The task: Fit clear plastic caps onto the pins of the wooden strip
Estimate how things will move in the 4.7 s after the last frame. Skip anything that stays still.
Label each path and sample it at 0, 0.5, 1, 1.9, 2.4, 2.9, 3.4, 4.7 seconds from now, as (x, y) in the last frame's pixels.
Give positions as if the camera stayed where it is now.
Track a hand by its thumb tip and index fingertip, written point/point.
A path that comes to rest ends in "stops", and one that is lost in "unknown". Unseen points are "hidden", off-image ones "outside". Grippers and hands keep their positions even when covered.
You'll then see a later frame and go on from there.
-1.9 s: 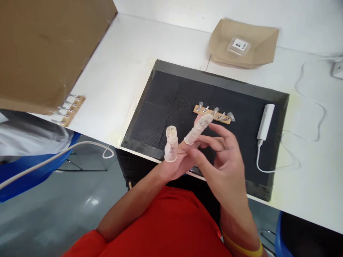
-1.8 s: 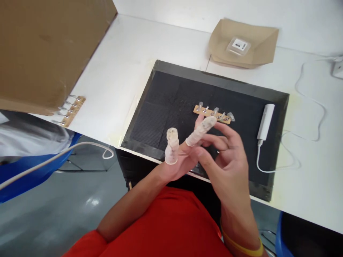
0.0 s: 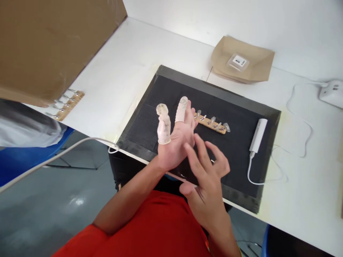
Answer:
clear plastic cap: hidden hidden hidden hidden hidden hidden (211, 91) (209, 117)
left hand: (161, 112)/(182, 95) (219, 94)/(219, 88) (218, 114)/(215, 103) (215, 113)/(214, 105) (205, 94)/(202, 95) (209, 96)/(205, 93) (211, 93)/(206, 95) (205, 115)/(205, 118)
right hand: (176, 183)/(186, 142) (240, 147)/(239, 143) (235, 161)/(231, 159) (245, 163)/(241, 160) (245, 165)/(242, 163) (245, 167)/(241, 165) (245, 167)/(241, 165) (242, 166)/(237, 163)

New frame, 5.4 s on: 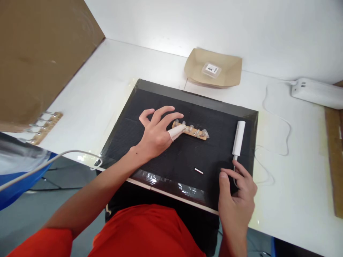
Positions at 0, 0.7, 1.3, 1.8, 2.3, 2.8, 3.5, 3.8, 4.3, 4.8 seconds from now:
left hand: (181, 125)/(182, 129) (182, 129)/(181, 129) (183, 129)/(180, 129) (183, 129)/(179, 132) (183, 129)/(180, 128) (180, 122)/(182, 123) (178, 136)/(177, 118) (178, 137)/(179, 112) (186, 145)/(188, 126) (187, 139)/(187, 126)
right hand: (223, 173)/(221, 169) (223, 173)/(222, 170) (224, 173)/(222, 170) (224, 173)/(223, 170) (224, 173)/(222, 170) (224, 172)/(222, 170) (226, 175)/(225, 173) (226, 177)/(226, 174) (216, 177)/(216, 173) (215, 177)/(216, 174)

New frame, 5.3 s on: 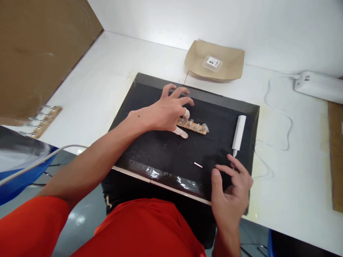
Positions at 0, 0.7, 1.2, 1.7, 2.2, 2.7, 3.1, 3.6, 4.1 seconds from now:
left hand: (184, 133)/(182, 123) (183, 133)/(181, 124) (184, 134)/(193, 114) unknown
right hand: (214, 169)/(215, 167) (216, 170)/(216, 166) (215, 170)/(216, 167) (184, 144)/(187, 132) (178, 137)/(180, 131) (175, 135)/(177, 127) (174, 134)/(177, 134) (175, 134)/(182, 137) (174, 129)/(184, 135)

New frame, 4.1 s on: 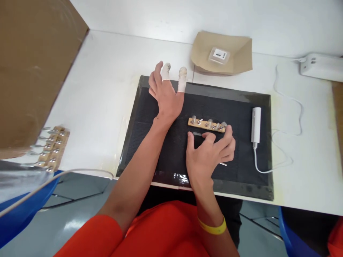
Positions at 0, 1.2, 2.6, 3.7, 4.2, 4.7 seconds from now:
clear plastic cap: (197, 133) (197, 149) (200, 154) (200, 120) stops
right hand: (193, 132)/(202, 136) (200, 163)/(205, 163) (196, 155)/(205, 154) (200, 120)/(203, 119) (198, 122)/(203, 118) (198, 122)/(204, 119)

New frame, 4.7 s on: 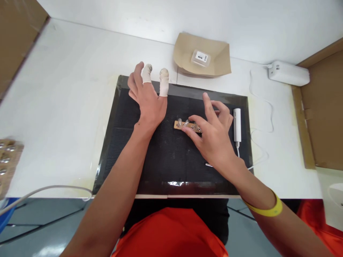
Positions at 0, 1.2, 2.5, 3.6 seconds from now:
left hand: (164, 72)/(157, 65) (165, 72)/(157, 66) (162, 71)/(156, 65) (159, 77)/(154, 71)
right hand: (184, 126)/(189, 122) (185, 124)/(189, 124) (222, 163)/(225, 158) (233, 129)/(250, 119)

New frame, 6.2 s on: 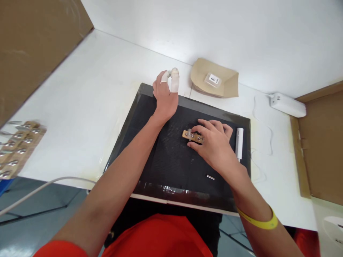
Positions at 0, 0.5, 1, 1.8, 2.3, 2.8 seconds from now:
clear plastic cap: (190, 136) (189, 136) (189, 139) (185, 140) stops
right hand: (190, 139)/(191, 133) (191, 141)/(192, 129) (192, 146)/(194, 140) (190, 144)/(187, 139) (180, 148)/(187, 148) (176, 141)/(189, 145)

